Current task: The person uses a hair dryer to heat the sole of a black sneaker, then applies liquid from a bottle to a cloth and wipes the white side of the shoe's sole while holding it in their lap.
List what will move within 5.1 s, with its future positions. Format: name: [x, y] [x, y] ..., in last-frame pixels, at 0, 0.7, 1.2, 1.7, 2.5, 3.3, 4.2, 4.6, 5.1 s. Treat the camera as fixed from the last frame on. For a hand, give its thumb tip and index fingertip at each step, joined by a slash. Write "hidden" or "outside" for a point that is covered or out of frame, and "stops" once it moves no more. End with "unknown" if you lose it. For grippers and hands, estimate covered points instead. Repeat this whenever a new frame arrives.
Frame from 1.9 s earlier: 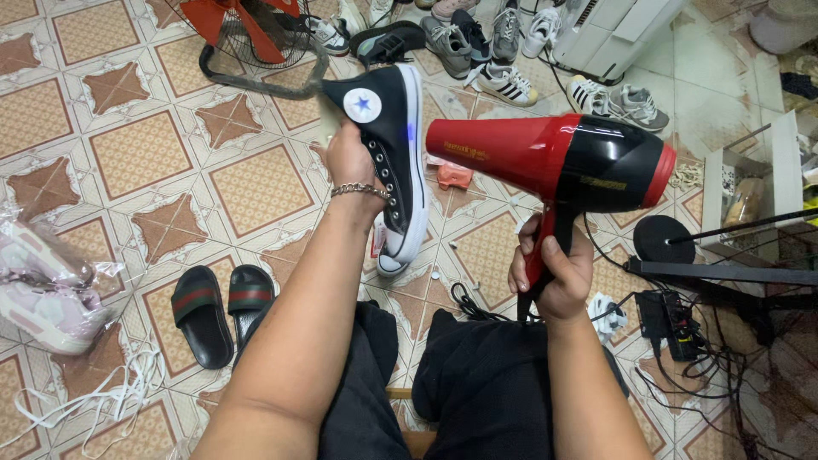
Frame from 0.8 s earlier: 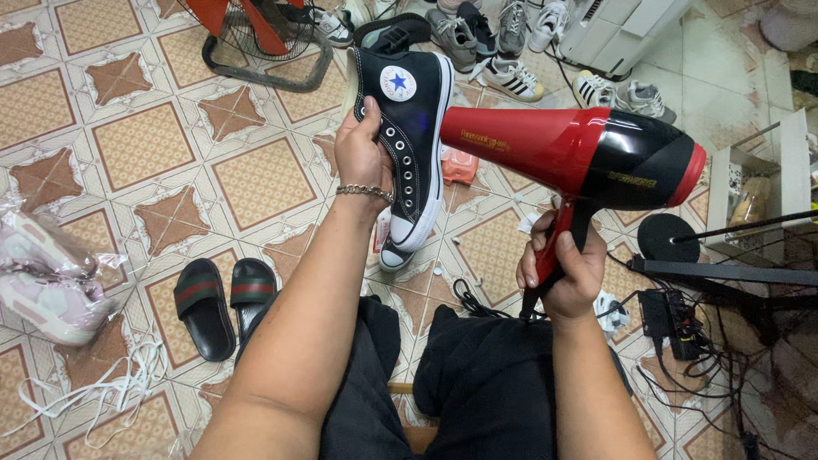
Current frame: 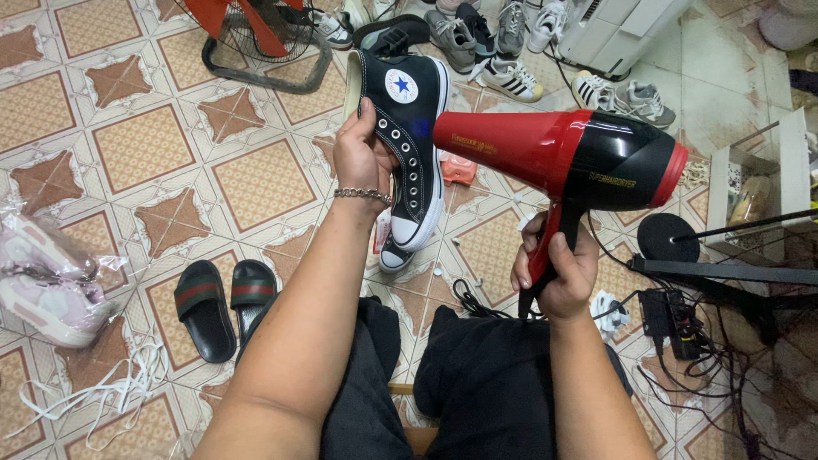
black high-top sneaker: [409, 141] [391, 137] [399, 140] [398, 172] [297, 287] [351, 263] outside outside outside
red and black hair dryer: [570, 156] [610, 145] [663, 145] [532, 195] [495, 225] stops
small white cloth wad: [456, 240] [456, 240] [456, 240] [456, 240] [456, 240] hidden [642, 347] [578, 343] [453, 247]
left hand: [367, 95]/[386, 103] [355, 100]/[369, 105] [369, 107]/[382, 102] [394, 141]/[396, 132] [225, 289]/[240, 282] [357, 212]/[357, 215] outside [414, 391]/[435, 388] [352, 269]/[326, 240]
right hand: [557, 233]/[531, 231] [588, 222]/[563, 216] [621, 213]/[606, 198] [530, 238]/[532, 234] [481, 260]/[496, 242] [451, 276]/[440, 260] [646, 357]/[647, 332] [572, 345]/[583, 332] [451, 260]/[458, 238]

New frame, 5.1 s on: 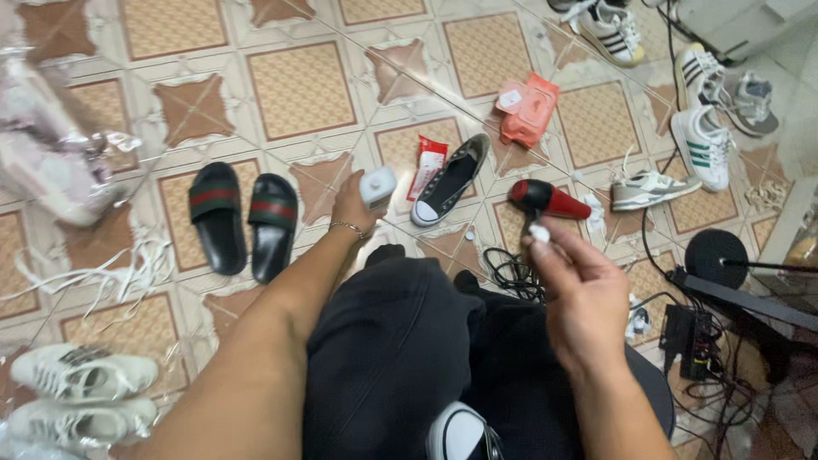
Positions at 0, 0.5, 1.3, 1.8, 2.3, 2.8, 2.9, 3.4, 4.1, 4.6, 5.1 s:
black high-top sneaker: [463, 437] [463, 437] [463, 437] [463, 437] [463, 437] [463, 437] [463, 437] outside outside [461, 422] [462, 411]
translucent plastic bottle: [377, 188] [395, 198] [408, 215] [397, 199] [390, 183] [344, 220] [344, 218] [392, 333] hidden hidden hidden
small white cloth wad: [539, 233] [523, 235] [499, 254] [503, 252] [523, 238] [525, 231] [528, 229] [641, 301] outside outside outside
left hand: [385, 212]/[362, 172] [417, 213]/[388, 185] [453, 224]/[458, 212] [460, 225]/[470, 228] [403, 205]/[377, 175] [353, 235]/[329, 207] [359, 239]/[321, 197] outside outside outside [464, 452]/[476, 455]
right hand: [534, 247]/[546, 222] [519, 250]/[533, 228] [488, 262]/[526, 234] [493, 262]/[541, 221] [515, 248]/[558, 207] [519, 241]/[541, 211] [522, 239]/[543, 211] [639, 319]/[656, 299] outside outside outside

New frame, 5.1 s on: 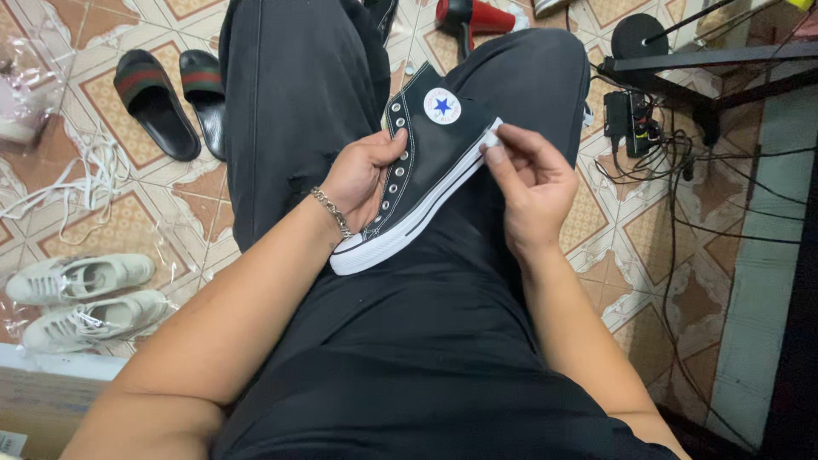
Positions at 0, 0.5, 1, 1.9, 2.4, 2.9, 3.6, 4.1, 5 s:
black high-top sneaker: [422, 169] [422, 172] [427, 172] [430, 173] [430, 173] [432, 176] [436, 181] [436, 182] [439, 188]
small white cloth wad: [489, 139] [458, 149] [510, 145] [433, 192] [429, 194] [443, 180] [457, 164] [440, 185] [451, 182]
left hand: [408, 128]/[422, 139] [407, 129]/[427, 134] [415, 131]/[434, 134] [412, 133]/[431, 135] [414, 134]/[433, 137] [419, 139]/[438, 139] [427, 145]/[448, 141] [425, 149]/[433, 170] [432, 161]/[434, 181]
right hand: [490, 148]/[502, 130] [464, 151]/[466, 141] [515, 152]/[509, 142] [441, 186]/[443, 181] [438, 191]/[437, 187] [448, 183]/[448, 177] [462, 167]/[460, 162] [445, 184]/[445, 180] [454, 177]/[455, 176]

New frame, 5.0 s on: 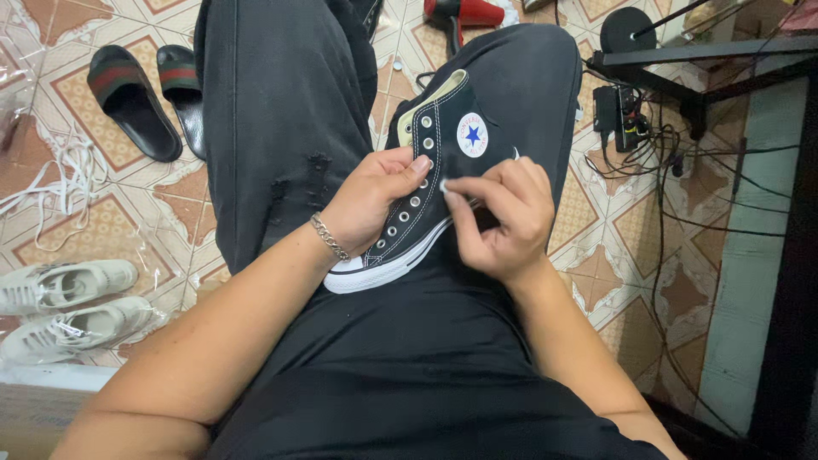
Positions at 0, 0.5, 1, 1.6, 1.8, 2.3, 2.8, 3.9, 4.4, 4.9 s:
small white cloth wad: [445, 185] [449, 188] [459, 187] [466, 166] [461, 166] [541, 152] [475, 153] [564, 159] [535, 149] [429, 197]
left hand: [424, 162]/[427, 183] [428, 167]/[432, 188] [423, 163]/[431, 181] [434, 159]/[442, 179] [422, 162]/[428, 181] [413, 149]/[431, 156] [413, 150]/[433, 156] [414, 145]/[428, 161] [414, 143]/[429, 157] [412, 137]/[431, 152]
right hand: [448, 180]/[449, 179] [455, 181]/[455, 182] [463, 184]/[464, 182] [472, 168]/[471, 166] [467, 167]/[464, 167] [548, 153]/[537, 151] [480, 158]/[484, 149] [567, 165]/[563, 151] [544, 156]/[530, 162] [435, 199]/[436, 192]

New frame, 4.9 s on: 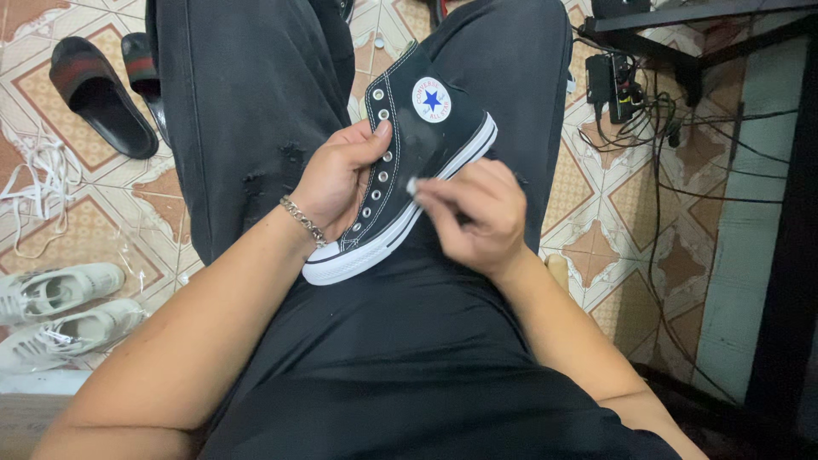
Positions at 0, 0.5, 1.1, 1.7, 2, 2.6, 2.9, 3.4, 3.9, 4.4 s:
black high-top sneaker: [406, 166] [403, 165] [408, 168] [411, 173] [415, 173] [419, 179] [422, 177] [424, 179] [421, 179] [421, 169]
small white cloth wad: [413, 187] [409, 193] [439, 158] [429, 147] [439, 150] [431, 141] [439, 132] [438, 134] [426, 166] [408, 202]
left hand: [392, 122]/[413, 136] [388, 120]/[408, 136] [393, 127]/[414, 139] [397, 129]/[418, 135] [401, 135]/[419, 150] [409, 144]/[417, 169] [408, 146]/[410, 177] [411, 147]/[408, 184] [407, 143]/[404, 178] [404, 140]/[416, 161]
right hand: [419, 188]/[420, 180] [421, 187]/[423, 185] [437, 170]/[439, 165] [433, 153]/[430, 148] [440, 158]/[438, 153] [435, 146]/[433, 145] [442, 142]/[443, 138] [445, 143]/[443, 139] [429, 171]/[427, 167] [416, 203]/[411, 200]

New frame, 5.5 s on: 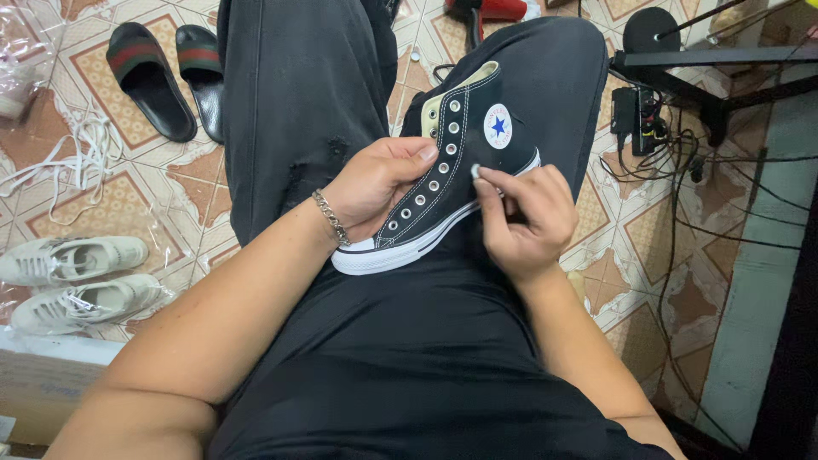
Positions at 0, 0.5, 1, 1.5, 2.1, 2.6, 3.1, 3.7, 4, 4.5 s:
small white cloth wad: [476, 171] [463, 184] [436, 214] [494, 172] [457, 197] [484, 137] [482, 144] [553, 165] [600, 158] [523, 153]
left hand: [431, 158]/[451, 160] [435, 155]/[455, 157] [435, 155]/[454, 160] [431, 152]/[448, 160] [429, 150]/[448, 156] [449, 164]/[469, 149] [455, 165]/[471, 164] [462, 149]/[480, 144] [471, 125]/[479, 140] [467, 132]/[477, 153]
right hand: [473, 182]/[473, 178] [466, 187]/[465, 189] [450, 208]/[450, 208] [491, 179]/[491, 182] [467, 190]/[469, 194] [487, 147]/[488, 146] [484, 149]/[484, 149] [554, 167]/[547, 167] [601, 161]/[595, 155] [520, 160]/[554, 141]

